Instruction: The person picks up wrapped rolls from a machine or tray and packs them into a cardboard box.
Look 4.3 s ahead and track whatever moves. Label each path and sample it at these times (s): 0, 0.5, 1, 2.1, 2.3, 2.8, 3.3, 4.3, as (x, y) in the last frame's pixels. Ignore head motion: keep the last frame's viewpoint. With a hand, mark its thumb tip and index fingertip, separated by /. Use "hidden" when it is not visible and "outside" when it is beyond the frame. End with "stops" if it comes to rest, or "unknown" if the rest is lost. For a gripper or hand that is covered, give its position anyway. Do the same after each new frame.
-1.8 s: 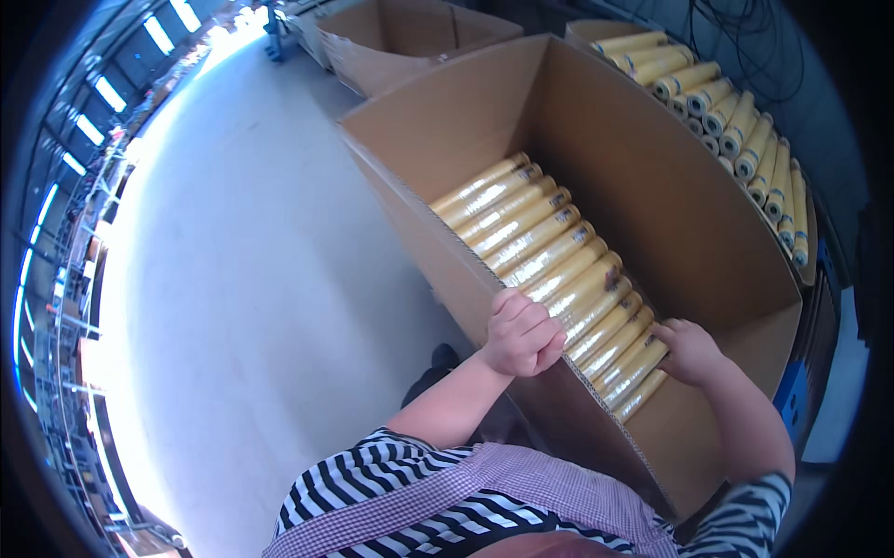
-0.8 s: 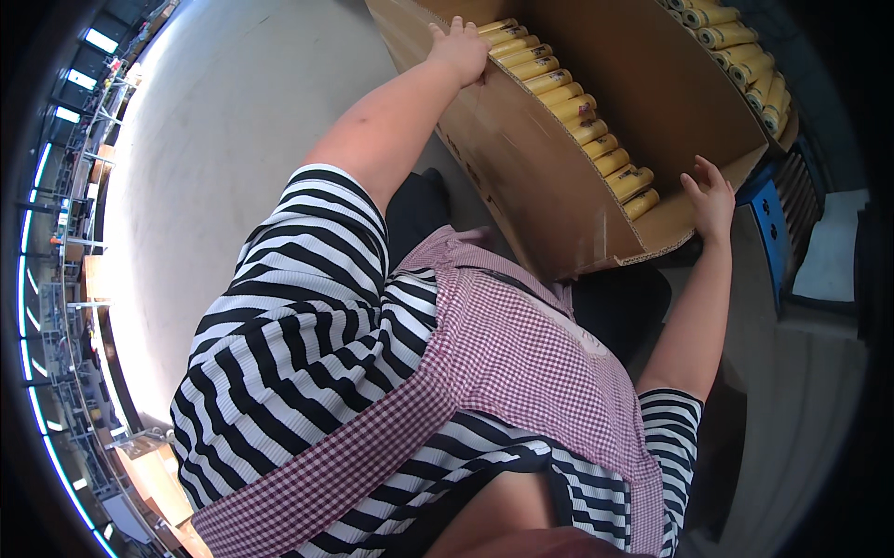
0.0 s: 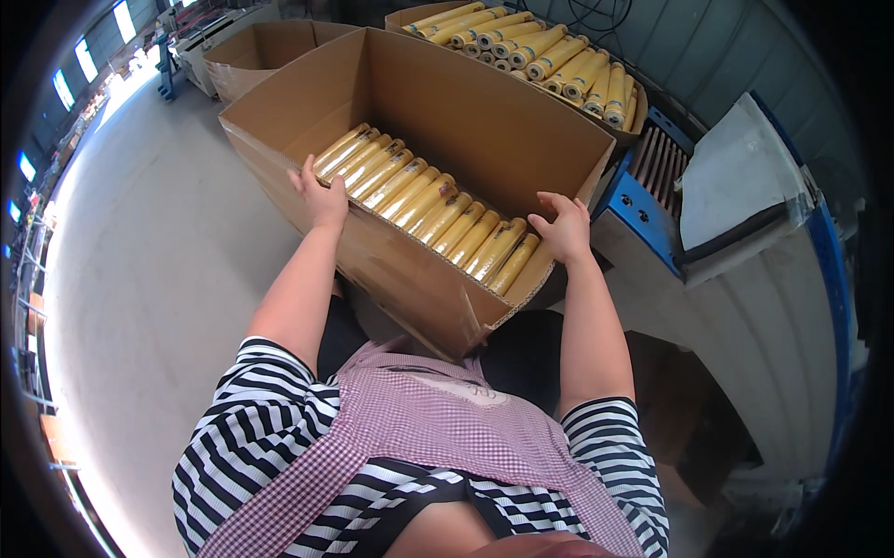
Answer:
yellow wrapped roll: hidden (659, 158) (632, 140) (443, 189) (422, 215) (412, 223) (419, 219) (419, 219)
yellow wrapped roll: hidden hidden hidden (619, 147) (619, 147) (619, 147) (643, 151) (395, 162)
left hand: (337, 177)/(315, 161) (332, 179)/(299, 177) (332, 184)/(302, 180) (335, 191)/(308, 180) (334, 201)/(309, 192) (337, 190)/(316, 185) (331, 193)/(308, 183) (356, 212)/(362, 175)
right hand: (535, 217)/(543, 197) (539, 222)/(546, 203) (625, 151)/(634, 128) (439, 202)/(432, 202) (421, 233)/(410, 230) (412, 233)/(405, 223) (657, 165)/(664, 140) (416, 179)/(398, 155)

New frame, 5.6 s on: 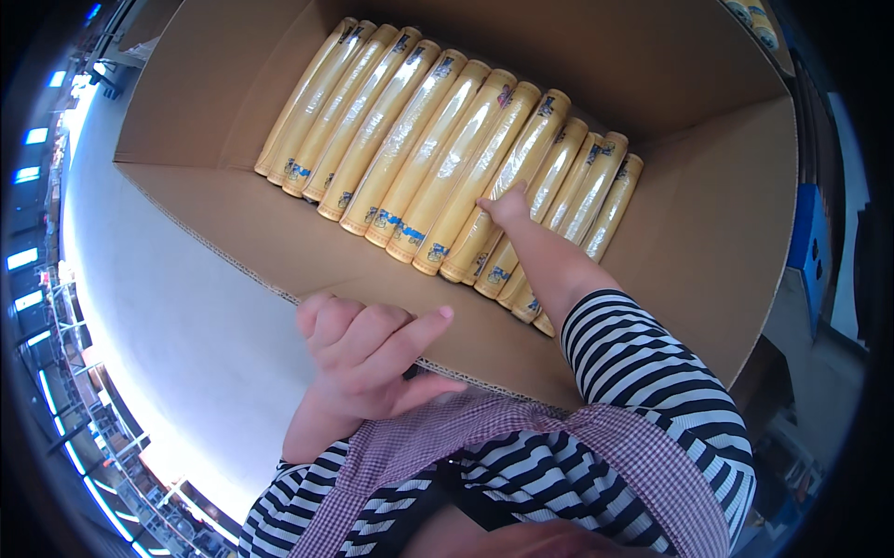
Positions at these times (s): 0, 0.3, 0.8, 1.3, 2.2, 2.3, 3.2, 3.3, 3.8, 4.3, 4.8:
yellow wrapped roll: (507, 186) (503, 188) (513, 192) (542, 226) stops
left hand: (466, 380)/(440, 312) (472, 373)/(446, 303) (464, 366)/(444, 308) (448, 332)/(428, 275) (430, 262)/(397, 244) (429, 269)/(398, 249) (429, 323)/(395, 277) (433, 318)/(397, 277) (433, 313)/(396, 273) unknown
right hand: (482, 201)/(520, 186) (478, 208)/(523, 184) (527, 190)/(527, 166) (699, 271)/(717, 184) (693, 288)/(723, 233) (693, 288)/(722, 233) (696, 277)/(724, 225) (698, 278)/(725, 225) unknown

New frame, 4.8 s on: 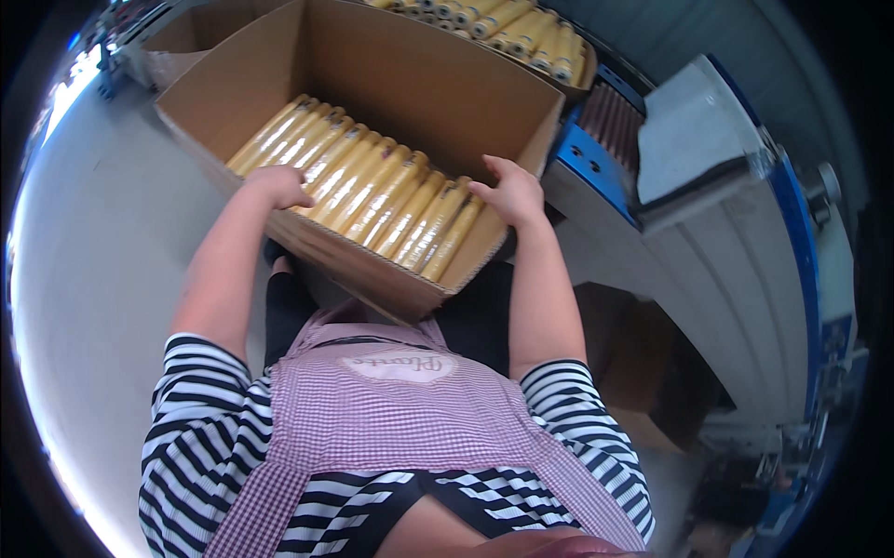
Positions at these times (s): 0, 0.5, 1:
left hand: (311, 205)/(302, 180) (321, 191)/(311, 173) (320, 178)/(314, 153)
right hand: (475, 186)/(491, 159) (614, 150)/(614, 133) (664, 149)/(672, 146)

